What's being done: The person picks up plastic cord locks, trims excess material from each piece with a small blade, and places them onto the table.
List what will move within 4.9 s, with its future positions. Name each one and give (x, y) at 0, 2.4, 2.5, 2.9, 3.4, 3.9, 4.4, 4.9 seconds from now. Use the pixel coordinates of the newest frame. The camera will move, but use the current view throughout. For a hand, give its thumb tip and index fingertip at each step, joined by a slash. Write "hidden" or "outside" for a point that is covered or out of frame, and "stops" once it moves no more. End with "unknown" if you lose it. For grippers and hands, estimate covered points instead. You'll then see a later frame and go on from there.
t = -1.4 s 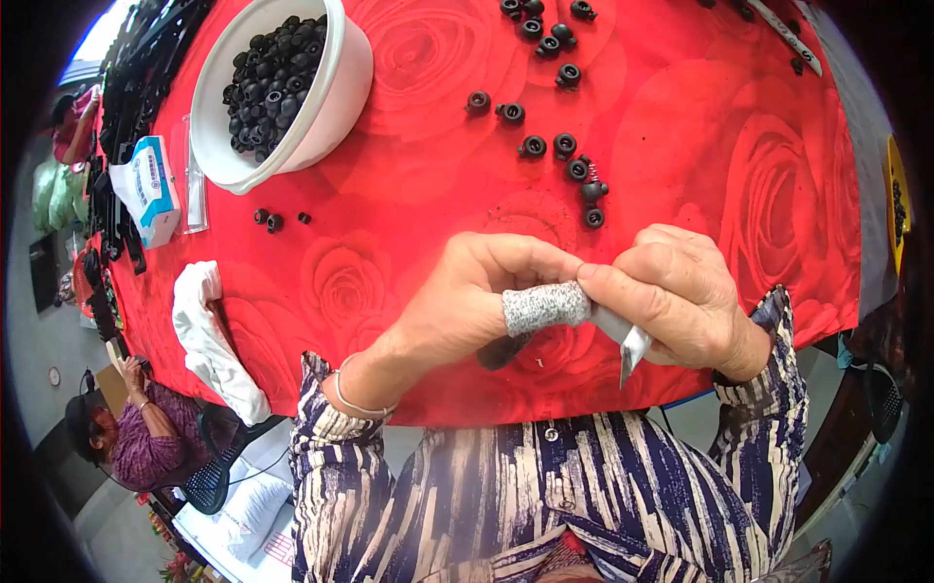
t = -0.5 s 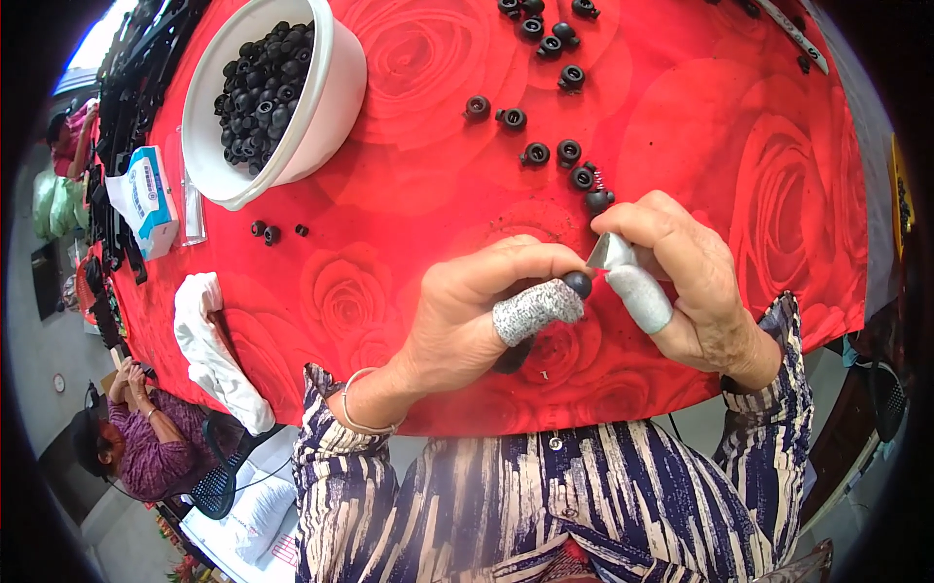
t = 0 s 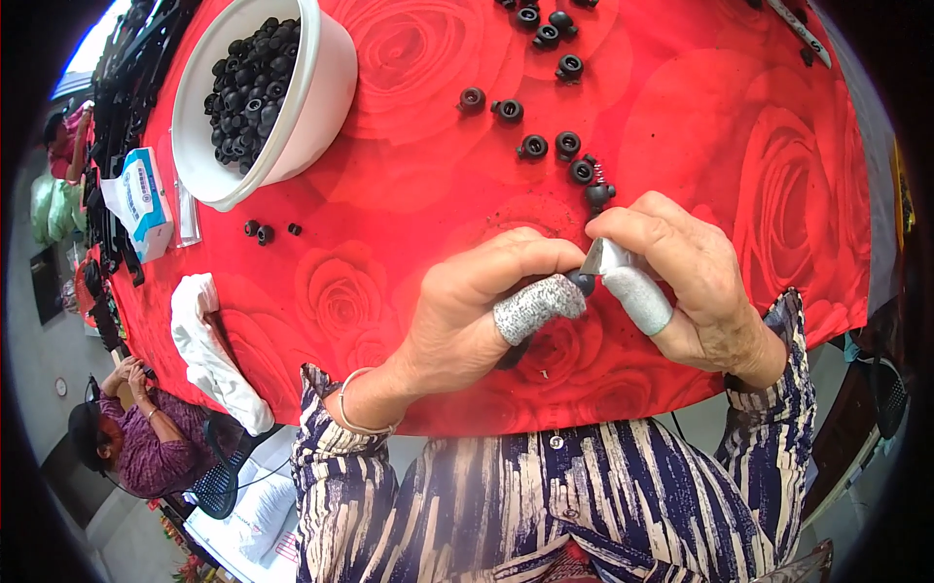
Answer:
small metal blade: (598, 258) (599, 257) (598, 256) (638, 278) (640, 338) (656, 311) (631, 312) (629, 310)
black plastic cord lock: (579, 283) (584, 278) (583, 278) (569, 262) (591, 291) (369, 169) hidden hidden
left hand: (572, 307)/(582, 265) (568, 293)/(583, 261) (568, 293)/(584, 262) (560, 272)/(574, 247) (576, 294)/(601, 280) (359, 205)/(354, 161) (424, 141)/(420, 112) (476, 131)/(484, 118)
right hand: (615, 277)/(599, 228) (608, 275)/(609, 236) (608, 275)/(609, 237) (626, 314)/(615, 268) (599, 316)/(596, 272) (599, 290)/(626, 279) (591, 287)/(614, 267) (594, 287)/(614, 263)

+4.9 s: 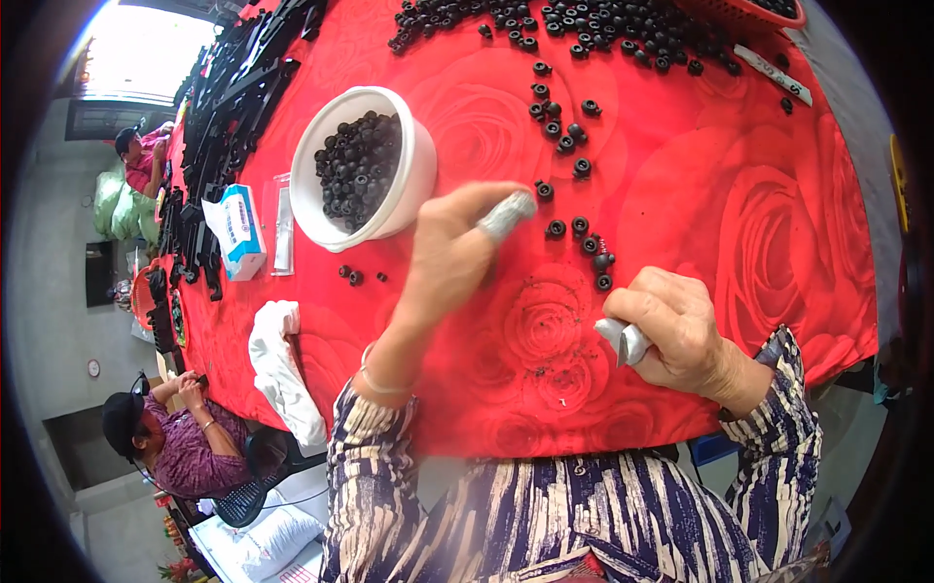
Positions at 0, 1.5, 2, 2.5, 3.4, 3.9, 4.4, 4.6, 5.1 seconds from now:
small metal blade: (629, 347) (647, 407) (637, 320) (607, 311) (607, 315) (625, 326) (612, 304) (611, 307) (602, 345)
black plastic cord lock: (527, 197) (602, 336) (590, 331) (595, 329) (593, 329) (568, 301) (593, 322) (594, 322) (578, 303)
left hand: (520, 216)/(527, 205) (594, 348)/(610, 333) (584, 345)/(599, 323) (584, 340)/(601, 317) (576, 335)/(602, 315) (557, 309)/(583, 294) (577, 329)/(601, 306) (576, 331)/(601, 309) (565, 309)/(589, 293)
right hand: (604, 331)/(614, 310) (638, 365)/(612, 329) (632, 350)/(616, 297) (623, 325)/(602, 285) (624, 327)/(607, 292) (628, 335)/(606, 298) (619, 318)/(611, 282) (624, 317)/(607, 282) (623, 341)/(604, 309)

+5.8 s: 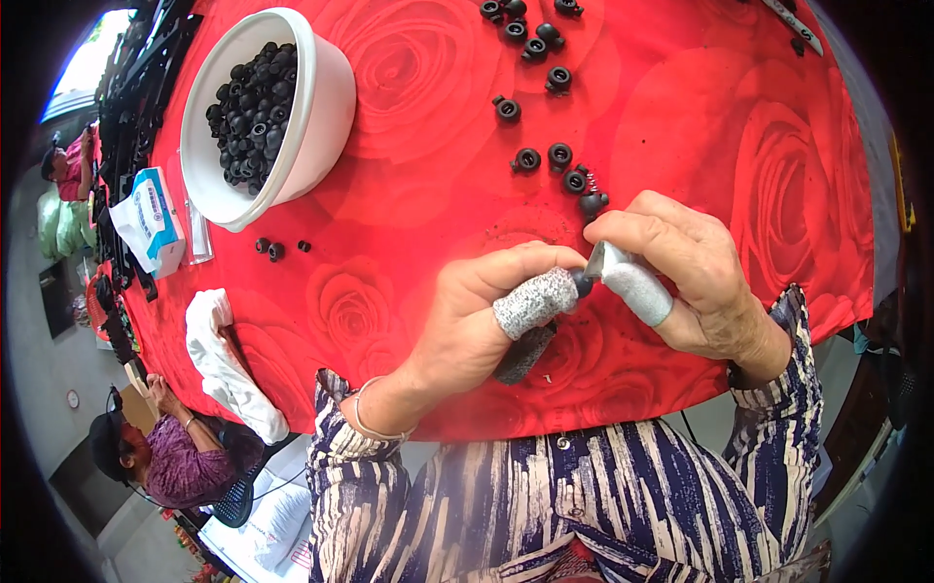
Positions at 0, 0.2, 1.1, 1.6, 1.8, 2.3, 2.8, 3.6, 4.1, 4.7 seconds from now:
small metal blade: (598, 262) (599, 265) (606, 301) (648, 269) (615, 315) (650, 370) (640, 330) (656, 304) (629, 333) (650, 294)
black plastic cord lock: (581, 284) (581, 287) (597, 321) (575, 283) (599, 288) (602, 287) hidden hidden hidden hidden
black plastic cord lock: (527, 160) (527, 160) (527, 160) (527, 160) (527, 160) (527, 160) (527, 160) (564, 261) (588, 288) (580, 292)
left hand: (559, 291)/(583, 265) (562, 293)/(585, 266) (571, 312)/(601, 300) (552, 283)/(581, 272) (569, 292)/(595, 271) (576, 291)/(598, 273) (232, 151)/(203, 129) (544, 260)/(568, 231) (574, 291)/(587, 275) (566, 305)/(584, 274)
right hand: (614, 276)/(599, 229) (615, 279)/(600, 233) (618, 312)/(605, 273) (629, 295)/(617, 237) (605, 305)/(599, 259) (622, 316)/(620, 302) (612, 283)/(617, 267) (608, 290)/(606, 253) (607, 310)/(585, 263) (613, 327)/(614, 261)

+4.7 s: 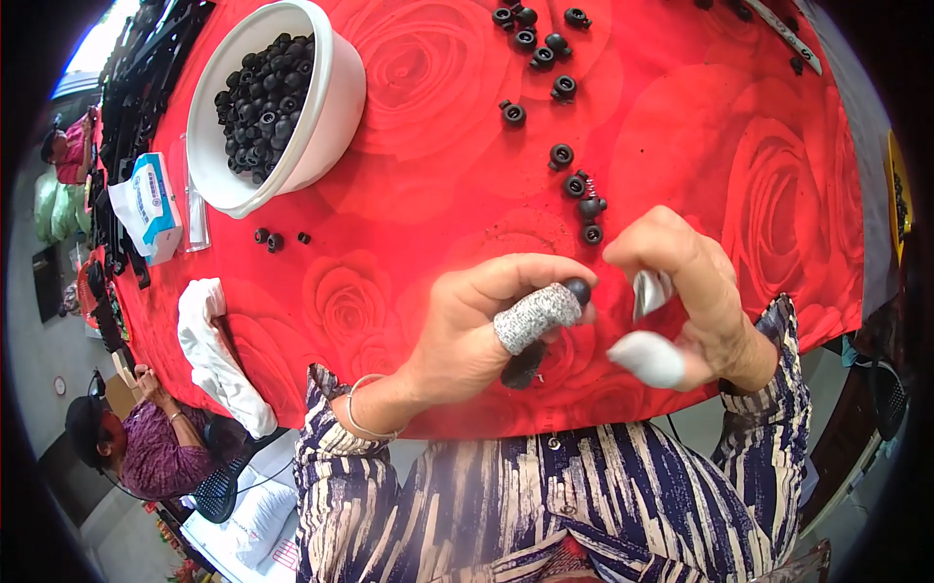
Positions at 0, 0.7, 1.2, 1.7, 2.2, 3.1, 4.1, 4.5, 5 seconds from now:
small metal blade: (645, 294) (595, 269) (593, 273) (597, 285) (616, 344) (633, 362) (624, 315) (659, 291) (630, 306)
black plastic cord lock: (576, 291) (575, 289) (575, 291) (583, 305) (534, 248) (583, 289) hidden hidden hidden
black plastic cord lock: (512, 114) (512, 114) (512, 114) (512, 114) (512, 114) (512, 114) (547, 187) (560, 220) (593, 284)
left hand: (563, 305)/(580, 275) (561, 310)/(580, 269) (558, 305)/(579, 269) (559, 313)/(583, 281) (521, 249)/(554, 247) (562, 297)/(585, 274) (501, 125)/(513, 98) (538, 223)/(562, 203) (570, 287)/(588, 268)
right hand: (608, 327)/(612, 261) (609, 286)/(597, 243) (606, 288)/(595, 246) (610, 292)/(595, 254) (621, 340)/(603, 303) (604, 311)/(608, 283) (606, 286)/(619, 265) (612, 275)/(625, 244) (604, 297)/(586, 258)

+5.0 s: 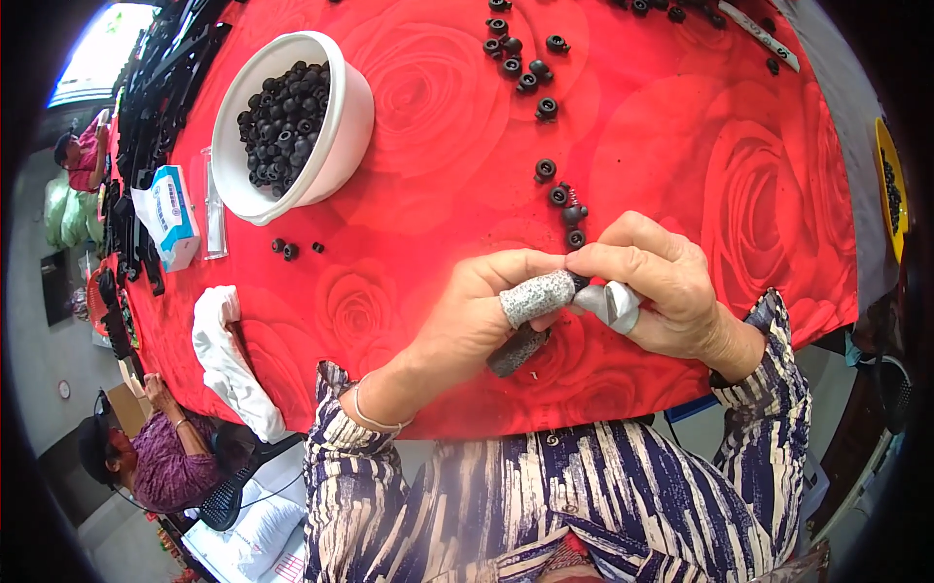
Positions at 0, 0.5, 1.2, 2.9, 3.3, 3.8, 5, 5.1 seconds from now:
small metal blade: (616, 302) (627, 324) (634, 346) (592, 269) (587, 273) (585, 279) (586, 271) (586, 271)
black plastic cord lock: (578, 280) (582, 297) (584, 316) (565, 292) stops
left hand: (559, 286)/(577, 269) (567, 302)/(580, 286) (570, 320)/(589, 305) (554, 304)/(569, 274) (557, 303)/(574, 273) (548, 303)/(574, 280) (554, 295)/(576, 274) (554, 295)/(576, 274)
right hand: (593, 296)/(572, 258) (582, 325)/(575, 276) (580, 339)/(580, 294) (603, 288)/(586, 242) (601, 287)/(585, 247) (601, 298)/(583, 255) (601, 286)/(587, 246) (600, 287)/(587, 247)

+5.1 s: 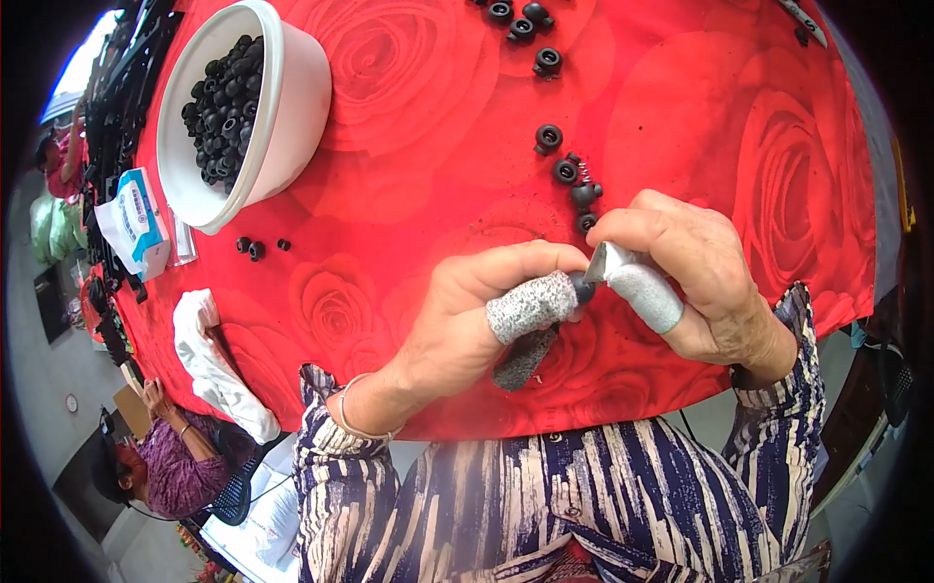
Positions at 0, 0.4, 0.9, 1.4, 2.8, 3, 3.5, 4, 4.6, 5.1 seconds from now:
small metal blade: (600, 262) (601, 270) (643, 270) (622, 340) (631, 310) (672, 270) (647, 293) (653, 301) (632, 269) (598, 254)
black plastic cord lock: (581, 287) (583, 295) (556, 265) (593, 278) hidden hidden hidden hidden hidden hidden
black plastic cord lock: (547, 138) (547, 138) (547, 138) (547, 138) (562, 143) (586, 244) (599, 267) (600, 287) (576, 280) (580, 280)
left hand: (562, 294)/(587, 264) (559, 296)/(586, 270) (540, 250)/(565, 265) (568, 280)/(593, 258) (549, 163)/(553, 127) (561, 247)/(586, 214) (582, 274)/(593, 249) (579, 291)/(595, 276) (566, 300)/(583, 259) (566, 298)/(580, 256)
right hand: (616, 281)/(602, 234) (607, 294)/(606, 247) (630, 308)/(619, 259) (606, 299)/(601, 263) (609, 275)/(625, 253) (611, 272)/(624, 230) (603, 285)/(598, 244) (600, 313)/(595, 269) (621, 308)/(606, 229) (618, 271)/(598, 220)

